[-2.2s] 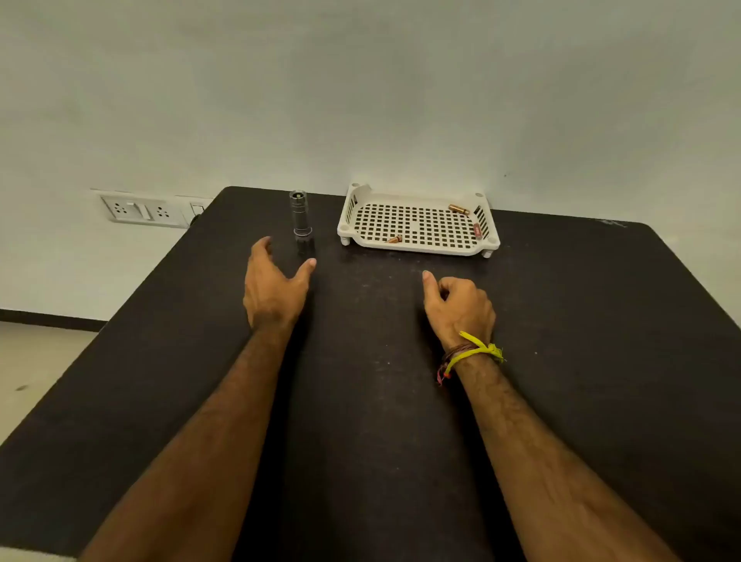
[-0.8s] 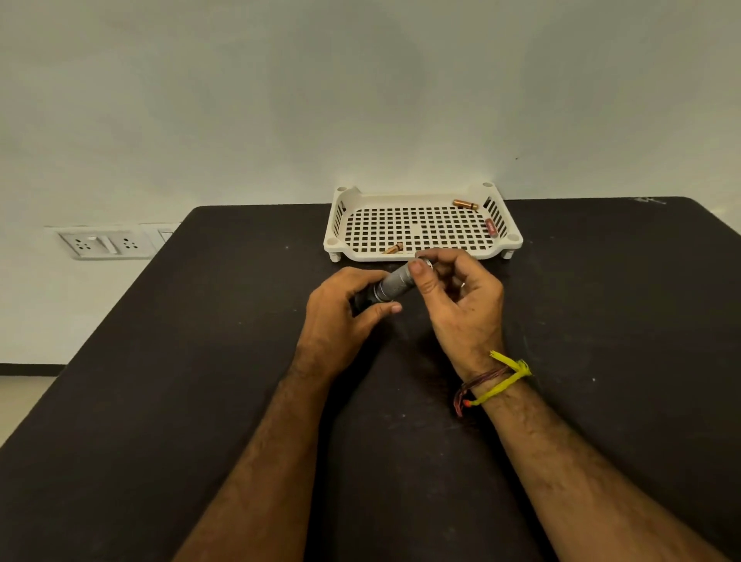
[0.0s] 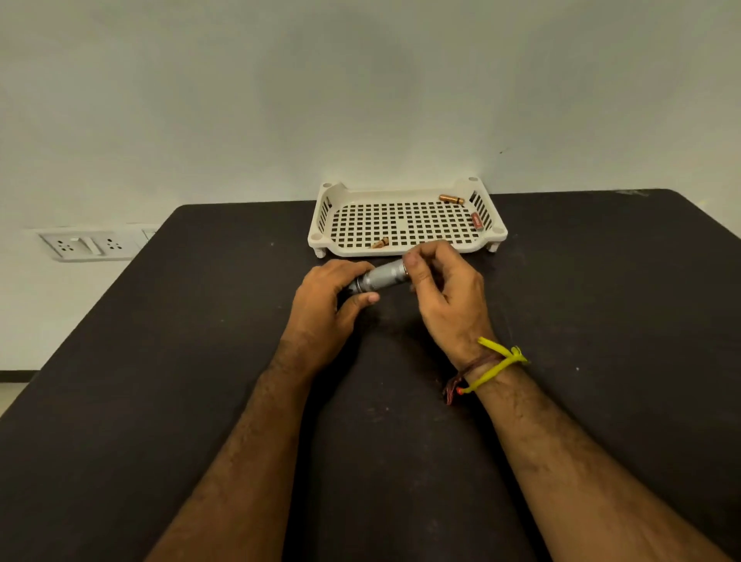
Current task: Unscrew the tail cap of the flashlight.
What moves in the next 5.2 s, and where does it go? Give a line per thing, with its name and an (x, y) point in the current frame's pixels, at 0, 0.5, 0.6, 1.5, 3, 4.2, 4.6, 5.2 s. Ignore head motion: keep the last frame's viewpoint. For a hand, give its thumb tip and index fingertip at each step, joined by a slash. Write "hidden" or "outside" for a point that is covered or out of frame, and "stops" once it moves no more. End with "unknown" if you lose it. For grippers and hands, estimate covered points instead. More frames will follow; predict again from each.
gray metal flashlight body: (370, 282) (368, 278) (367, 279) (368, 282) (366, 283) (367, 278) (366, 280) (315, 246)
left hand: (373, 296)/(370, 269) (366, 292)/(362, 264) (365, 291)/(362, 264) (369, 293)/(367, 266) (367, 295)/(367, 269) (366, 289)/(364, 262) (366, 291)/(367, 267) (324, 261)/(310, 238)
right hand: (409, 255)/(408, 257) (406, 258)/(405, 254) (406, 265)/(402, 257) (402, 273)/(401, 256) (400, 270)/(400, 262) (405, 276)/(399, 252) (401, 273)/(399, 254) (409, 269)/(409, 246)

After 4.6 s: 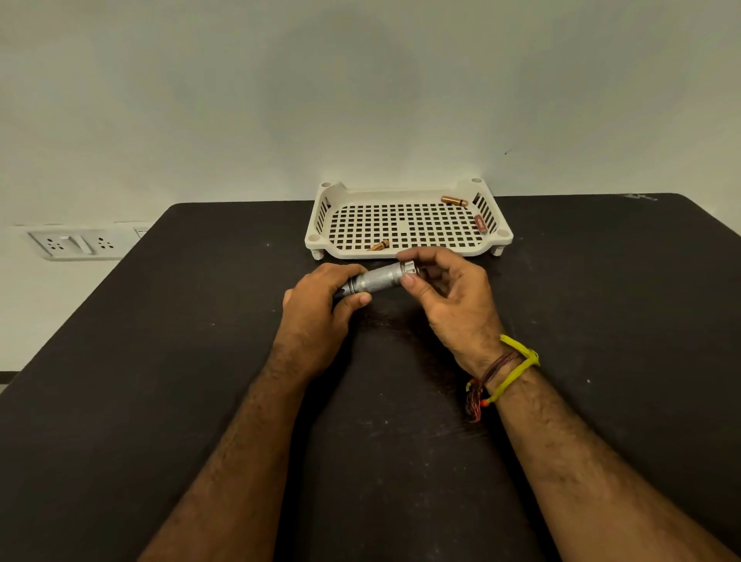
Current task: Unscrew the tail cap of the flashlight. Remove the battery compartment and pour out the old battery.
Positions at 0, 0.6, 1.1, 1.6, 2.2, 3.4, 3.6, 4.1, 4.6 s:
gray metal flashlight body: (365, 283) (310, 247) (238, 247) (258, 244) (338, 259) (314, 236) (293, 233) (298, 249) (293, 270)
flashlight tail cap: (409, 269) (419, 267) (355, 298) (366, 297) (393, 296) stops
black battery holder: hidden hidden hidden hidden hidden (407, 248) (417, 239) (410, 249) (409, 305)
left hand: (364, 294)/(365, 270) (320, 262)/(306, 238) (256, 250)/(237, 242) (275, 248)/(253, 238) (343, 272)/(335, 244) (303, 236)/(282, 234) (295, 240)/(288, 235) (319, 256)/(300, 248) (314, 272)/(255, 248)
right hand: (402, 276)/(399, 255) (410, 272)/(410, 247) (351, 306)/(346, 281) (355, 300)/(363, 285) (414, 244)/(415, 235) (425, 243)/(419, 242) (420, 246)/(433, 244) (410, 257)/(417, 241) (409, 310)/(412, 289)

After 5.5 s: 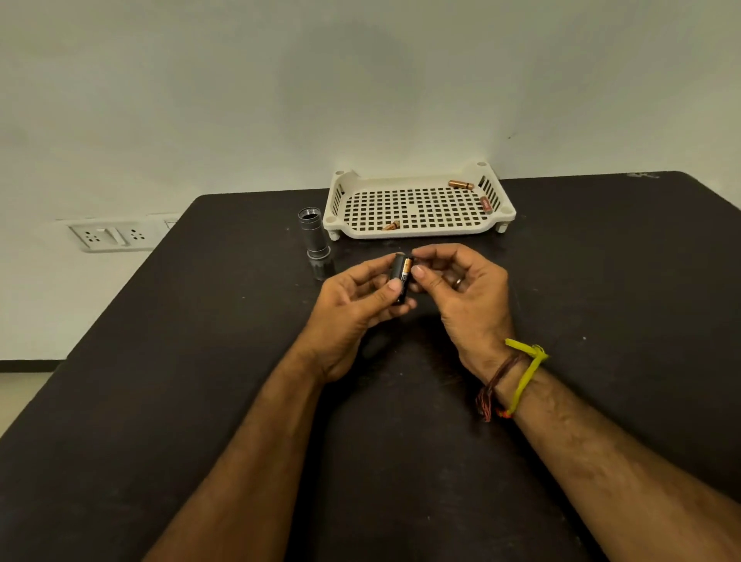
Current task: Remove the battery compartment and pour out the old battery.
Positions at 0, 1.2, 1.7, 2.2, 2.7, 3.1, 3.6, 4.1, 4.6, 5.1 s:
black battery holder: (399, 277) (394, 284) (378, 278) (383, 283) (394, 286) (397, 283) (388, 283) (385, 282) (363, 274) (368, 272)
black and copper battery: (405, 275) (405, 290) (415, 287) stops
gold battery: hidden hidden (383, 276) (384, 282) (392, 287) (397, 283) (392, 283) (397, 278) (427, 263) (411, 295)
left hand: (400, 288)/(401, 260) (401, 286)/(398, 259) (368, 272)/(381, 250) (386, 274)/(389, 257) (394, 281)/(398, 259) (395, 285)/(400, 253) (391, 276)/(387, 256) (388, 273)/(381, 261) (357, 267)/(355, 249) (373, 265)/(368, 245)
right hand: (413, 270)/(416, 252) (410, 278)/(420, 276) (418, 290)/(413, 270) (445, 270)/(436, 256) (425, 267)/(419, 259) (412, 277)/(407, 267) (401, 294)/(397, 277) (412, 279)/(402, 263) (432, 267)/(431, 254) (417, 296)/(411, 281)

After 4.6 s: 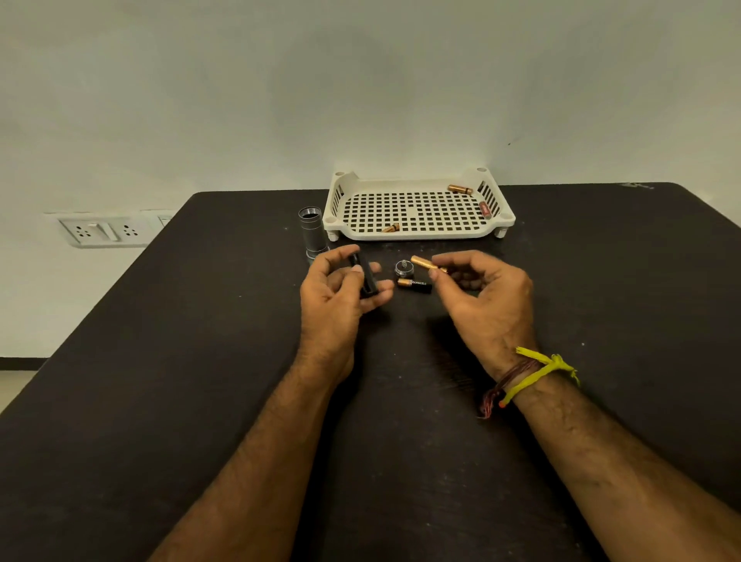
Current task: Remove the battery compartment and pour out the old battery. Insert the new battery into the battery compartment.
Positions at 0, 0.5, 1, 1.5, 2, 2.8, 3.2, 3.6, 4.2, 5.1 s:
black battery holder: (362, 275) (368, 273) (390, 278) (393, 281) (391, 282) (386, 279) (366, 270) (367, 277) (361, 274) (366, 268)
gold battery: (428, 265) (411, 297) hidden hidden hidden hidden (407, 306) stops
black and copper battery: hidden (374, 275) (389, 279) (394, 282) (393, 286) (398, 281) (440, 256) (423, 290) stops
left hand: (357, 268)/(356, 249) (374, 266)/(368, 246) (384, 271)/(389, 247) (391, 278)/(394, 252) (391, 276)/(392, 253) (390, 276)/(383, 253) (369, 265)/(358, 246) (366, 266)/(358, 251) (363, 264)/(346, 246) (372, 260)/(356, 244)
right hand: (433, 269)/(432, 256) (416, 298)/(411, 284) (420, 275)/(415, 264) (405, 288)/(403, 273) (403, 296)/(398, 282) (415, 286)/(403, 271) (449, 263)/(447, 250) (427, 290)/(425, 284) (454, 266)/(447, 254) (400, 206)/(390, 200)

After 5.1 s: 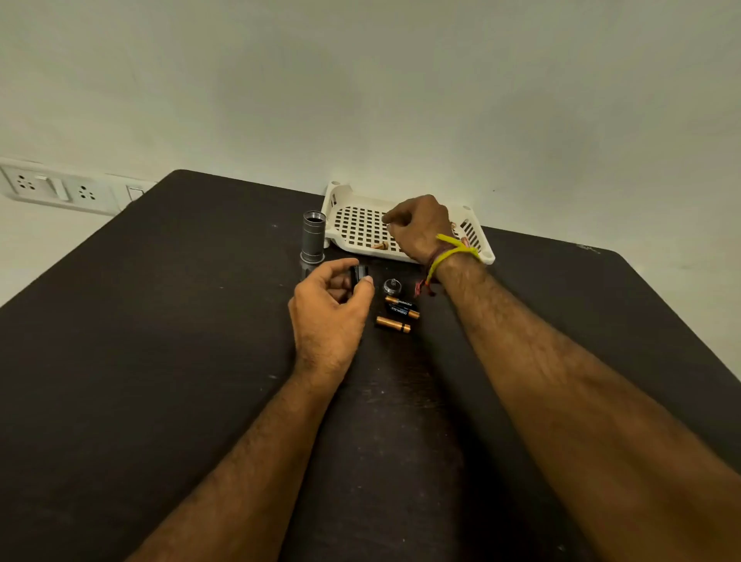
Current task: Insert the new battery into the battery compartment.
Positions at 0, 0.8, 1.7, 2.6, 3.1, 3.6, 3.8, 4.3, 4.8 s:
black battery holder: (360, 280) (374, 280) (376, 276) (375, 278) (378, 284) stops
gold battery: (381, 246) (411, 236) (408, 272) (386, 277) (387, 281) (388, 284) stops
left hand: (368, 274)/(354, 255) (371, 275)/(372, 247) (372, 276)/(367, 243) (375, 280)/(371, 253) (379, 287)/(375, 260) (379, 288)/(377, 261) (375, 282)/(379, 266) stops
right hand: (395, 227)/(386, 219) (411, 244)/(403, 216) (410, 282)/(415, 268) (392, 292)/(396, 286) (389, 297)/(397, 288) (418, 275)/(417, 277) (423, 275)/(422, 281) (443, 242)/(443, 237) (434, 229)/(438, 226)

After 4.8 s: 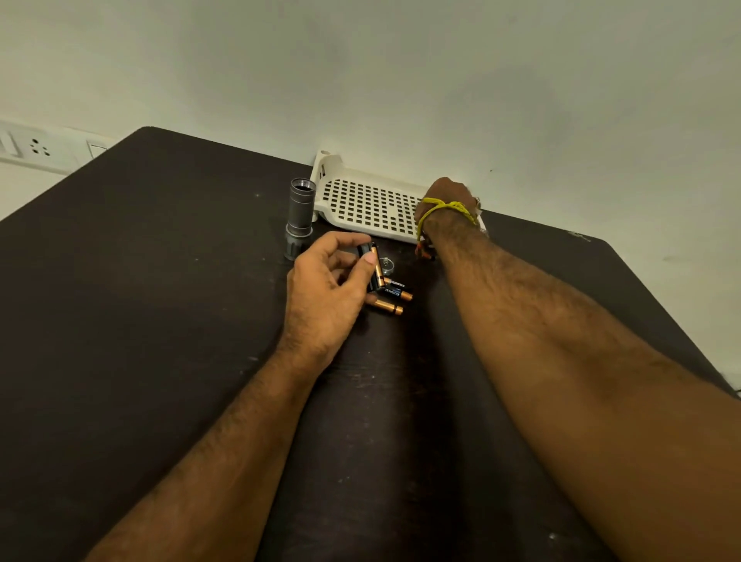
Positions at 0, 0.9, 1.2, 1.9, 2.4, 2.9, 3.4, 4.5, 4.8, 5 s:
black battery holder: (370, 267) (380, 264) (377, 269) (381, 268) (384, 261) (373, 259) (376, 266) (365, 261) stops
gold battery: (377, 265) (377, 256) (377, 256) (376, 256) (375, 256) (366, 251) (369, 263) (357, 258) (355, 254) (356, 252)
red battery: hidden (424, 258) (416, 254) (409, 257) (394, 268) (380, 261) (384, 264) (371, 256) stops
gold battery: (443, 201) (443, 201) (443, 201) (443, 201) (443, 201) (443, 201) (443, 201) hidden hidden (423, 188)
left hand: (371, 256)/(370, 239) (387, 269)/(381, 238) (377, 269)/(381, 239) (382, 274)/(388, 237) (384, 274)/(385, 233) (379, 266)/(375, 227) (388, 273)/(380, 242) (378, 268)/(368, 231) (374, 263)/(367, 227) (371, 264)/(366, 228)
right hand: (429, 208)/(434, 205) (427, 250)/(440, 241) (422, 249)/(434, 240) (412, 252)/(430, 242) (392, 264)/(403, 250) (408, 263)/(404, 254) (419, 261)/(416, 258) (424, 199)/(436, 190) (432, 183)/(441, 177) (422, 190)/(422, 181)

